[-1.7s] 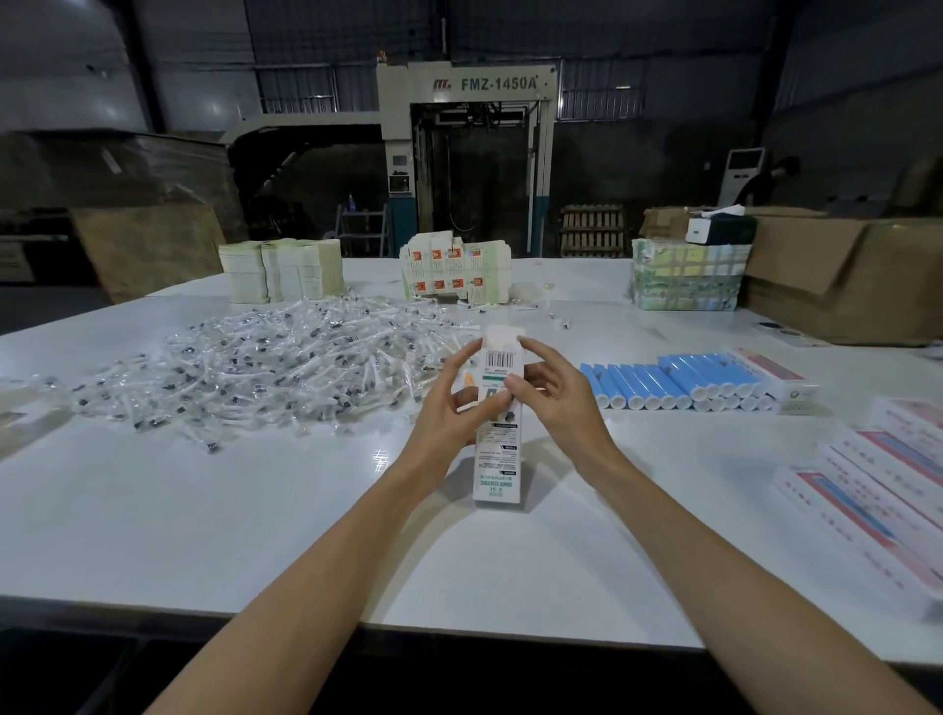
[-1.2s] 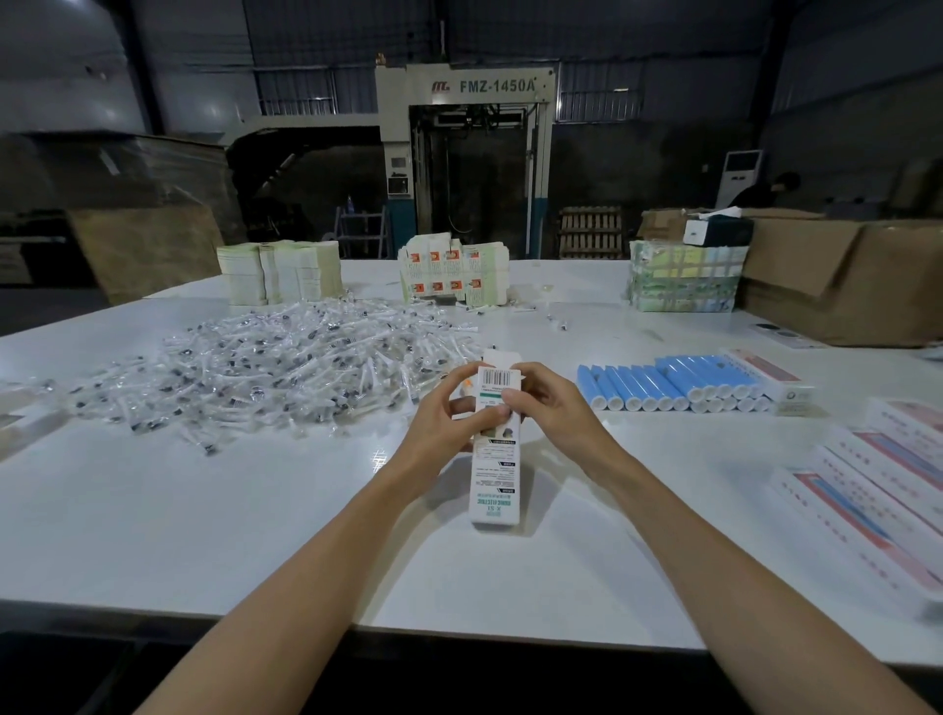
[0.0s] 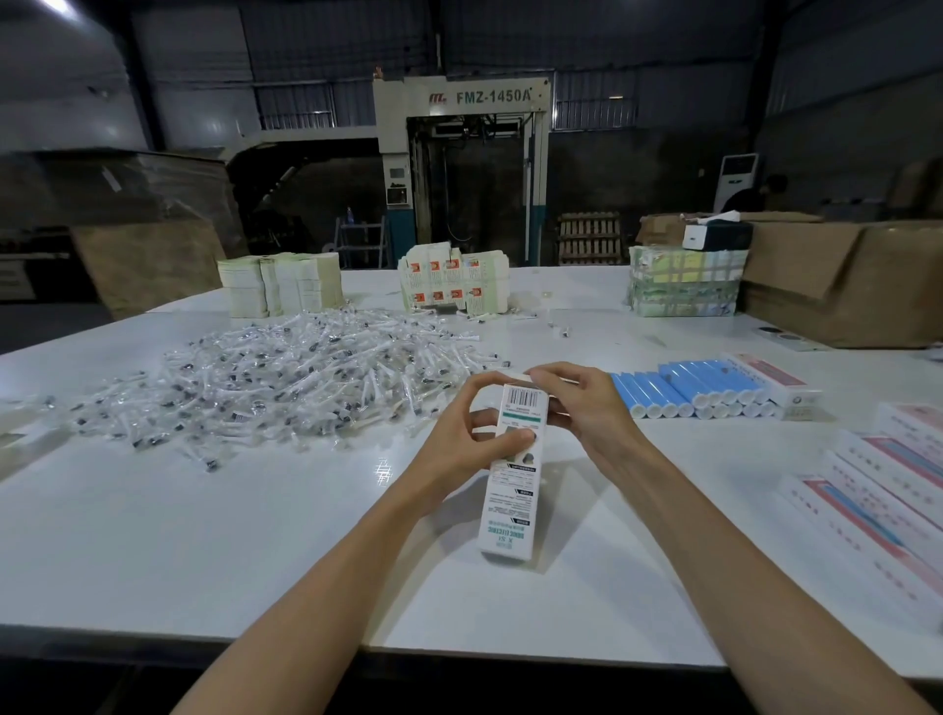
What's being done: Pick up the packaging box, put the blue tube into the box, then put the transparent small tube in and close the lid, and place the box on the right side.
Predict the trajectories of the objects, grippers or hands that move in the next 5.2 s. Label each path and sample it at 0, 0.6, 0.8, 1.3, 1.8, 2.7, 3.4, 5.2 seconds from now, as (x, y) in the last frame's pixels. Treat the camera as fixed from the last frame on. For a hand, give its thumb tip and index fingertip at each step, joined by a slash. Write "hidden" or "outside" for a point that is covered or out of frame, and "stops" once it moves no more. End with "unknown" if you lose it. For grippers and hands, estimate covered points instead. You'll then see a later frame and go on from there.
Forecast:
white and pink packaging box: (514, 470) (509, 470) (509, 467) (514, 473) (510, 438) outside outside hidden
left hand: (530, 429)/(508, 381) (524, 430)/(505, 378) (522, 427)/(503, 379) (527, 432)/(504, 395) (502, 410)/(472, 379) (510, 451)/(528, 439) (507, 451)/(522, 434) unknown
right hand: (532, 375)/(523, 381) (525, 391)/(509, 387) (519, 390)/(507, 381) (520, 395)/(510, 393) (514, 388)/(482, 413) (879, 340)/(915, 339) (905, 377)/outside unknown

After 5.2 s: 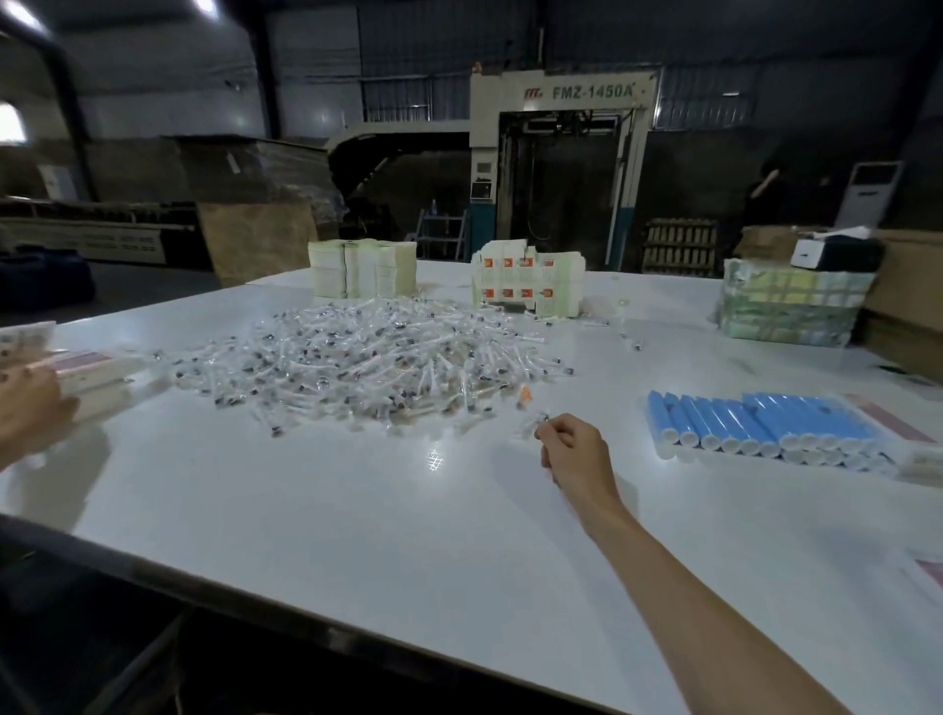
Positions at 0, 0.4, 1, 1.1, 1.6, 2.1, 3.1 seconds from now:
white and pink packaging box: hidden hidden hidden hidden (494, 438) (541, 424) (522, 426)
blue tube: (662, 417) (662, 417) (662, 417) (662, 417) (662, 417) (662, 417) (652, 438)

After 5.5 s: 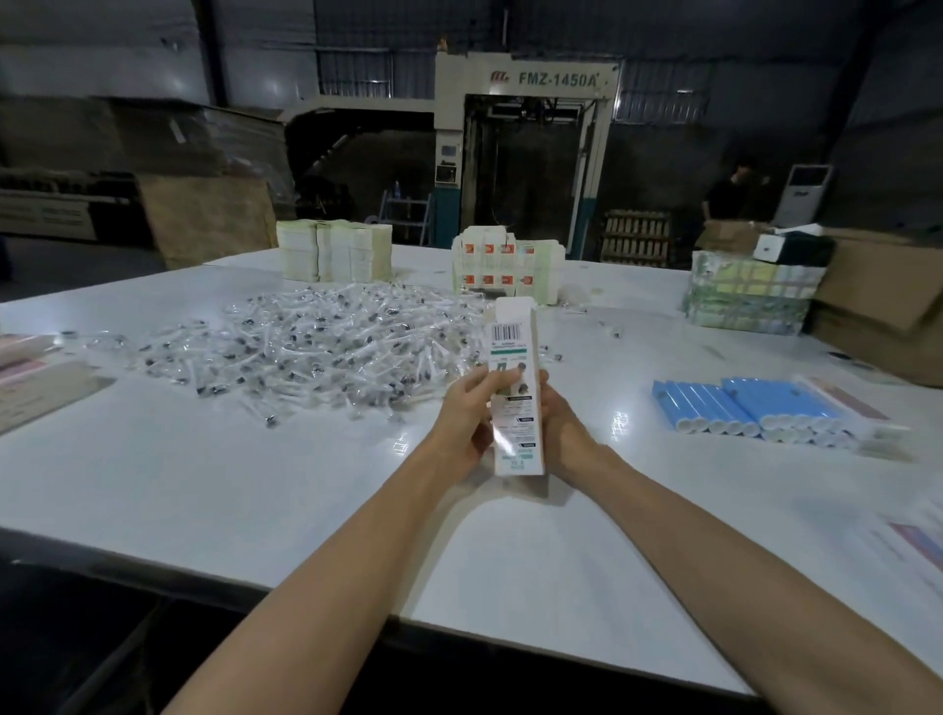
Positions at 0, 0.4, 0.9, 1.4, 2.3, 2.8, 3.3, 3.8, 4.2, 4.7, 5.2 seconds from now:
white and pink packaging box: (514, 392) (555, 432) (560, 428) (556, 426) (581, 447) (585, 461) stops
small transparent wrapped tube: hidden (641, 280) (574, 324) hidden hidden hidden hidden hidden hidden hidden hidden
left hand: (522, 377)/(524, 372) (561, 411)/(563, 395) (568, 409)/(568, 394) (566, 405)/(567, 390) (580, 410)/(564, 356) (591, 426)/(587, 368) (594, 429)/(582, 371) (594, 431)/(577, 367) (597, 436)/(581, 369) (594, 432)/(581, 365) (589, 427)/(566, 372)
right hand: (508, 395)/(501, 397) (646, 275)/(672, 243) (569, 307)/(581, 291) (574, 337)/(570, 331) (580, 385)/(577, 370) (608, 372)/(606, 367) (621, 359)/(610, 377) (609, 366)/(597, 378) (608, 377)/(602, 380) (606, 374)/(590, 377) (588, 388)/(576, 375)

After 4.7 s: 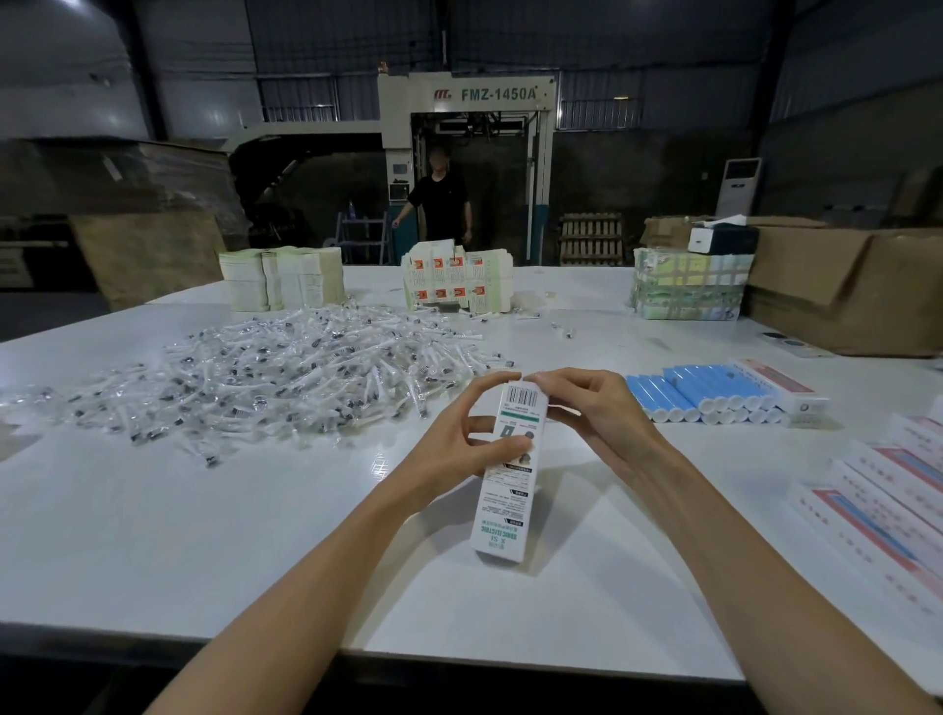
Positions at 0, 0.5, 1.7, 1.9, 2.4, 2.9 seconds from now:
white and pink packaging box: (510, 470) (514, 467) outside outside outside outside
left hand: (530, 436)/(514, 372) (526, 432)/(502, 380) (505, 447)/(521, 424) (505, 452)/(525, 440) (494, 460)/(515, 459) (492, 456)/(513, 454)
right hand: (537, 378)/(524, 382) (524, 393)/(512, 382) outside outside outside (700, 346)/(699, 363)

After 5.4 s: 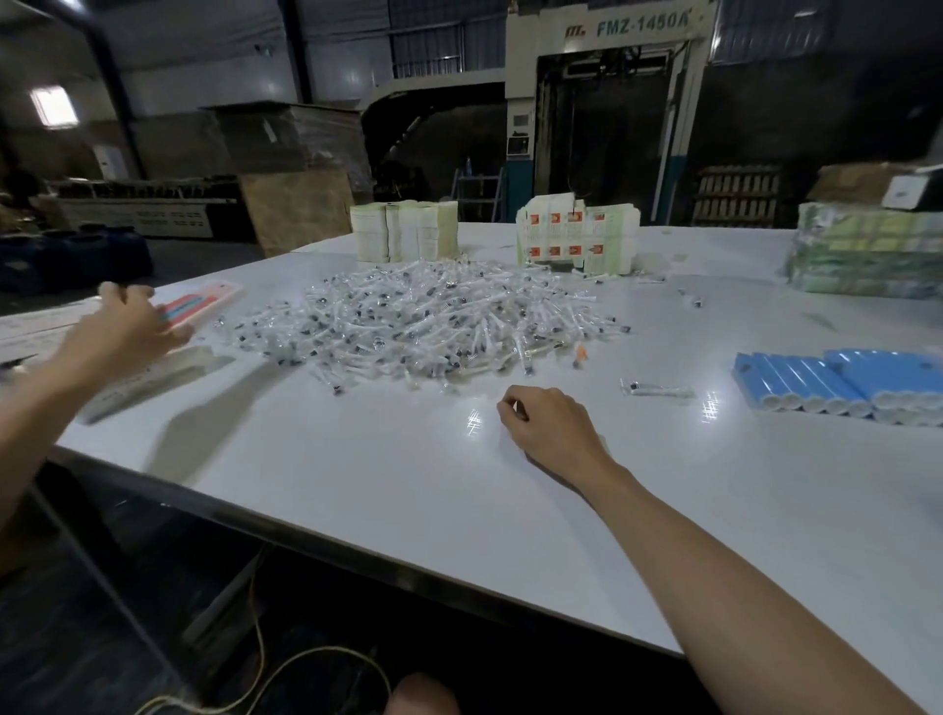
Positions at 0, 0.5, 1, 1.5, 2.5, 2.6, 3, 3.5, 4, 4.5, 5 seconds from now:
white and pink packaging box: (165, 317) (515, 335) (654, 374) (645, 394) (642, 395) (640, 395) (636, 393) (599, 379) (610, 379) (634, 393) (633, 393)
blue tube: (754, 380) (754, 380) (749, 374) (746, 402) (719, 225) (712, 244) (669, 291) hidden hidden hidden hidden
small transparent wrapped tube: (657, 391) (657, 391) (657, 391) (657, 391) (657, 391) (657, 391) (657, 391) (657, 391) (678, 361) (686, 226) (659, 291)
left hand: (191, 336)/(140, 306) (518, 387)/(509, 349) (673, 386)/(650, 382) (667, 405)/(638, 365) (651, 368)/(635, 359) (651, 369)/(634, 361) (643, 367)/(632, 359) (603, 352)/(590, 338) (617, 353)/(602, 341) (640, 366)/(622, 350) (641, 365)/(620, 346)
right hand: (510, 401)/(511, 417) (598, 371)/(603, 392) (768, 394)/(766, 379) (768, 425)/(773, 414) (705, 234)/(770, 168) (699, 250)/(758, 182) (662, 298)/(677, 280) (674, 383)/(651, 359) (686, 373)/(681, 375) (691, 222)/(695, 188) (660, 286)/(660, 272)

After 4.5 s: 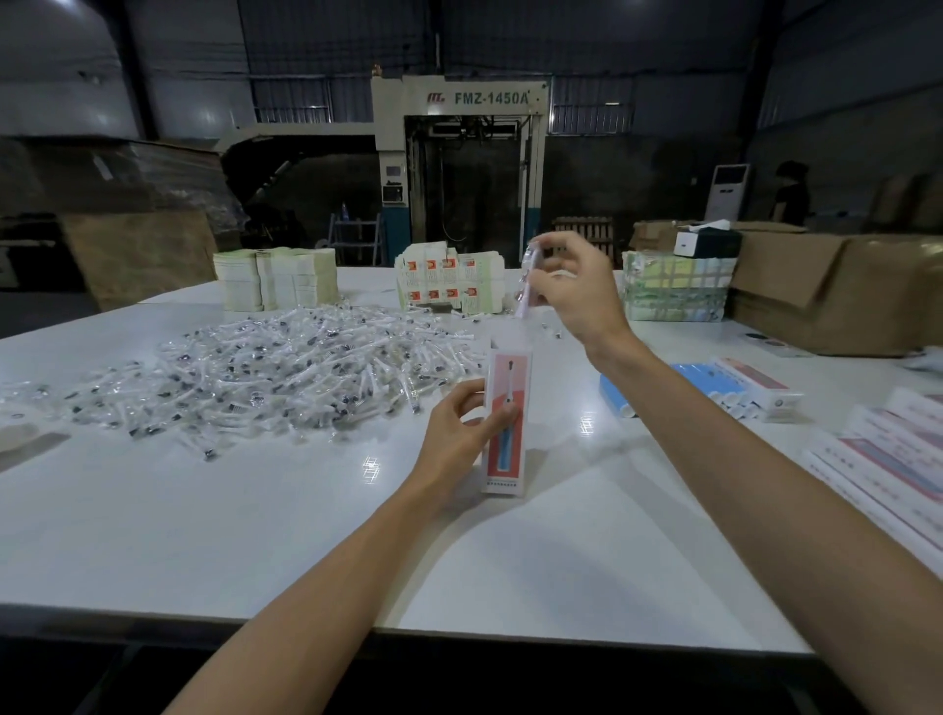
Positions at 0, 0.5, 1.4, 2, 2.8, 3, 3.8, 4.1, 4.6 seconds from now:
white and pink packaging box: (507, 419) (506, 419) (509, 423) (521, 450) (522, 466) (523, 468) (527, 459) (526, 458) (515, 452)
small transparent wrapped tube: (526, 280) (508, 331) hidden hidden hidden hidden hidden hidden hidden
left hand: (508, 395)/(494, 382) (509, 394)/(492, 379) (522, 399)/(482, 340) (535, 423)/(513, 371) (540, 431)/(525, 380) (542, 436)/(529, 386) (546, 430)/(516, 367) (547, 428)/(513, 364) (538, 417)/(508, 357)
right hand: (533, 275)/(532, 248) (517, 327)/(516, 315) (522, 370)/(524, 339) (533, 382)/(524, 382) (548, 375)/(540, 371) (550, 378)/(541, 374) (544, 372)/(536, 373) (550, 375)/(535, 373) (536, 377)/(524, 369)

